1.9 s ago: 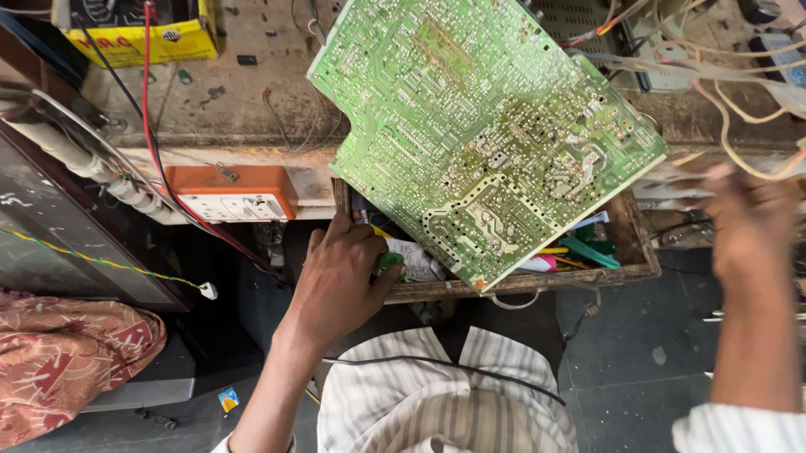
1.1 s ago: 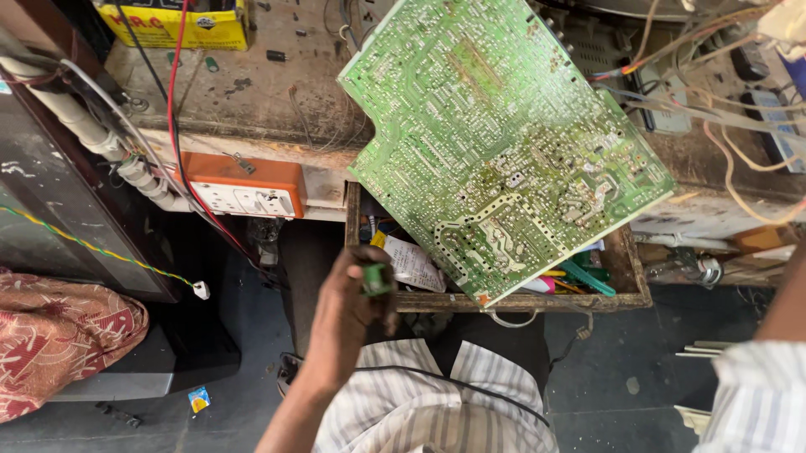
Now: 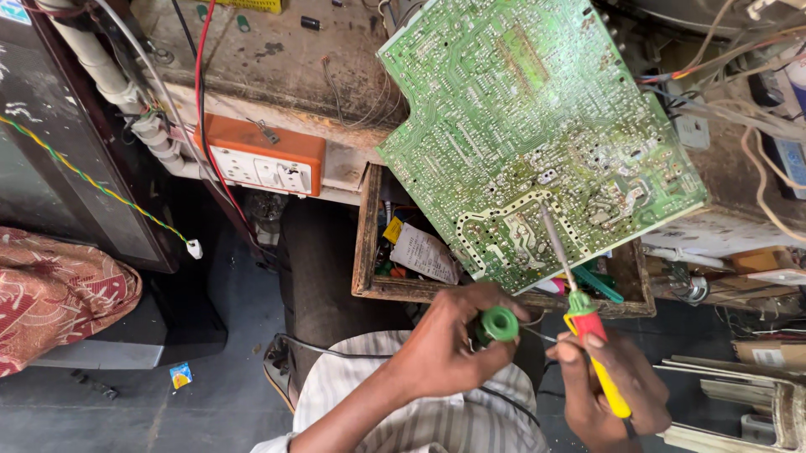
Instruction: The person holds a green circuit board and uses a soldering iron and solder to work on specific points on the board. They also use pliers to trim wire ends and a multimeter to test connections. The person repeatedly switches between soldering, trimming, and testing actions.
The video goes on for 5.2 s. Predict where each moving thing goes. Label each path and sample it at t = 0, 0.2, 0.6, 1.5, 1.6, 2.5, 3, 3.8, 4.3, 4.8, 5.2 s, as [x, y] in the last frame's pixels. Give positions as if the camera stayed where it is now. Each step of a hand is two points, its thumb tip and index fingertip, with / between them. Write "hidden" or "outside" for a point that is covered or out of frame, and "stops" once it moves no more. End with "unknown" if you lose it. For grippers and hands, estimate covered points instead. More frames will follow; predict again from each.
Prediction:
green solder wire spool: [497, 325] [481, 307] [442, 240] [443, 228] [444, 229] [447, 231] [450, 233] stops
soldering iron with yellow and red handle: [583, 312] [573, 294] [612, 269] [592, 257] stops
left hand: [506, 346]/[518, 323] [487, 325]/[495, 310] [465, 238]/[455, 236] [462, 222]/[450, 219] [462, 222]/[450, 218] [465, 223]/[453, 221] [467, 226]/[454, 223] [469, 225]/[457, 221] stops
right hand: [566, 346]/[587, 331] [560, 327]/[576, 309] [631, 299]/[644, 272] [617, 276]/[620, 265] [616, 275]/[619, 264] [610, 277]/[617, 265] [610, 278]/[617, 266] [613, 276]/[622, 262] stops

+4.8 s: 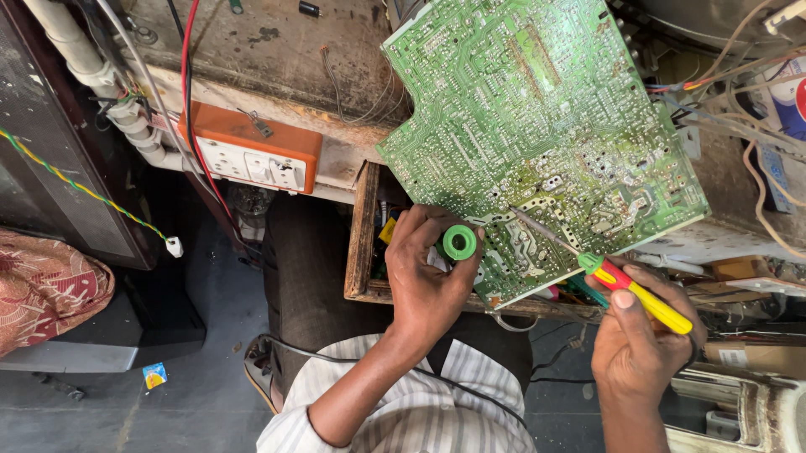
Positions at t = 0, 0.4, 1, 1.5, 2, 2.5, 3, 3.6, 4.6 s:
soldering iron with yellow and red handle: [601, 268] [602, 269] [603, 268] [601, 269] [618, 268] [606, 267] stops
right hand: [622, 292]/[631, 277] [623, 293]/[634, 280] [623, 293]/[634, 278] [623, 293]/[630, 278] [641, 291]/[650, 280] [628, 290]/[636, 277] stops

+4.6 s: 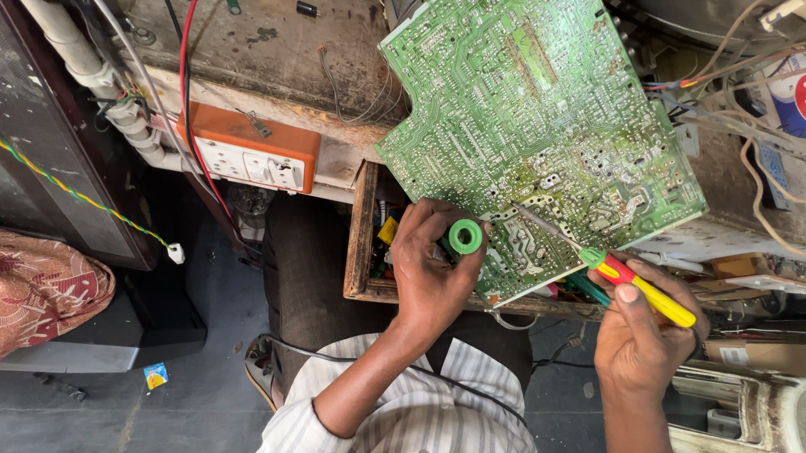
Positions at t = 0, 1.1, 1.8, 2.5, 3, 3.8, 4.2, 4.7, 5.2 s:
soldering iron with yellow and red handle: [603, 263] [603, 264] [607, 265] [621, 263] [607, 262] stops
right hand: [627, 287]/[634, 273] [625, 289]/[635, 273] [633, 289]/[642, 275] [644, 288]/[655, 273] [632, 287]/[639, 272] stops

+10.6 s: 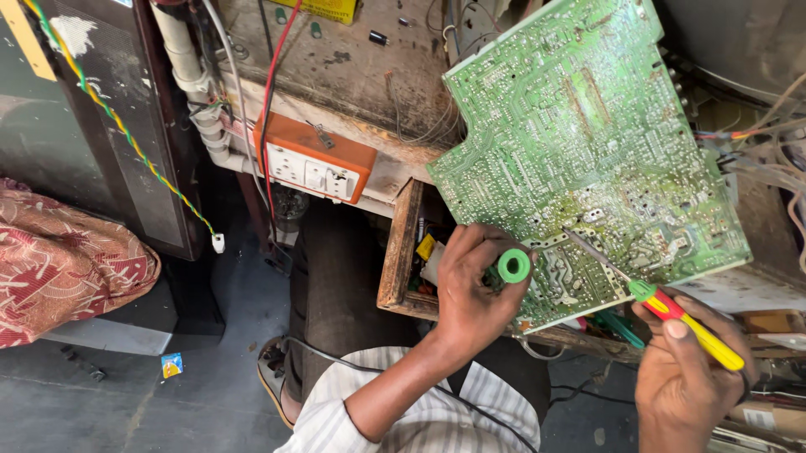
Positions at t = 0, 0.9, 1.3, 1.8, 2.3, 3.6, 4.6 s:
green solder wire spool: [511, 267] [503, 265] [505, 267] [504, 267] [505, 266] [509, 263] [531, 257]
left hand: [532, 258]/[520, 256] [523, 258]/[508, 253] [525, 260]/[510, 258] [525, 260]/[512, 255] [527, 260]/[512, 258] [534, 253]/[518, 248] [543, 251]/[539, 243]
right hand: [673, 324]/[680, 317] [670, 321]/[673, 304] [669, 321]/[675, 310] [669, 321]/[675, 310] [668, 321]/[675, 309] [690, 327]/[697, 316] [678, 327]/[689, 317]

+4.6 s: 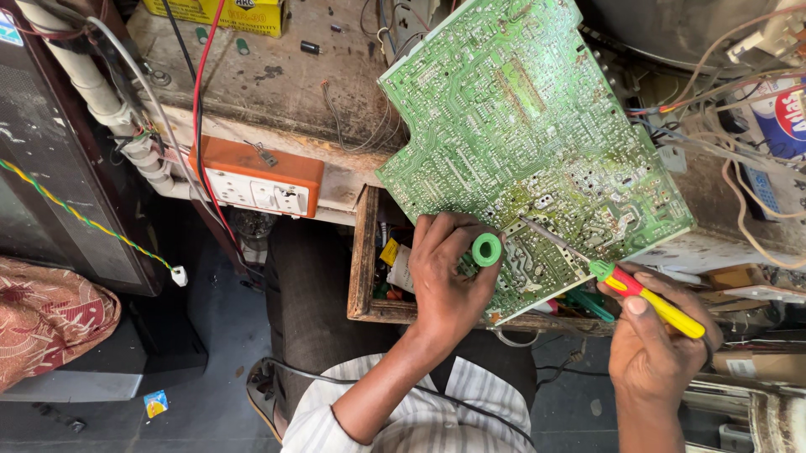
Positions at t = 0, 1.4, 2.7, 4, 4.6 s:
soldering iron with yellow and red handle: [611, 276] [607, 278] [609, 278] [612, 280] [630, 285]
right hand: [633, 299]/[642, 288] [629, 300]/[638, 288] [630, 300]/[638, 288] [632, 302]/[640, 288] [655, 312]/[662, 296]

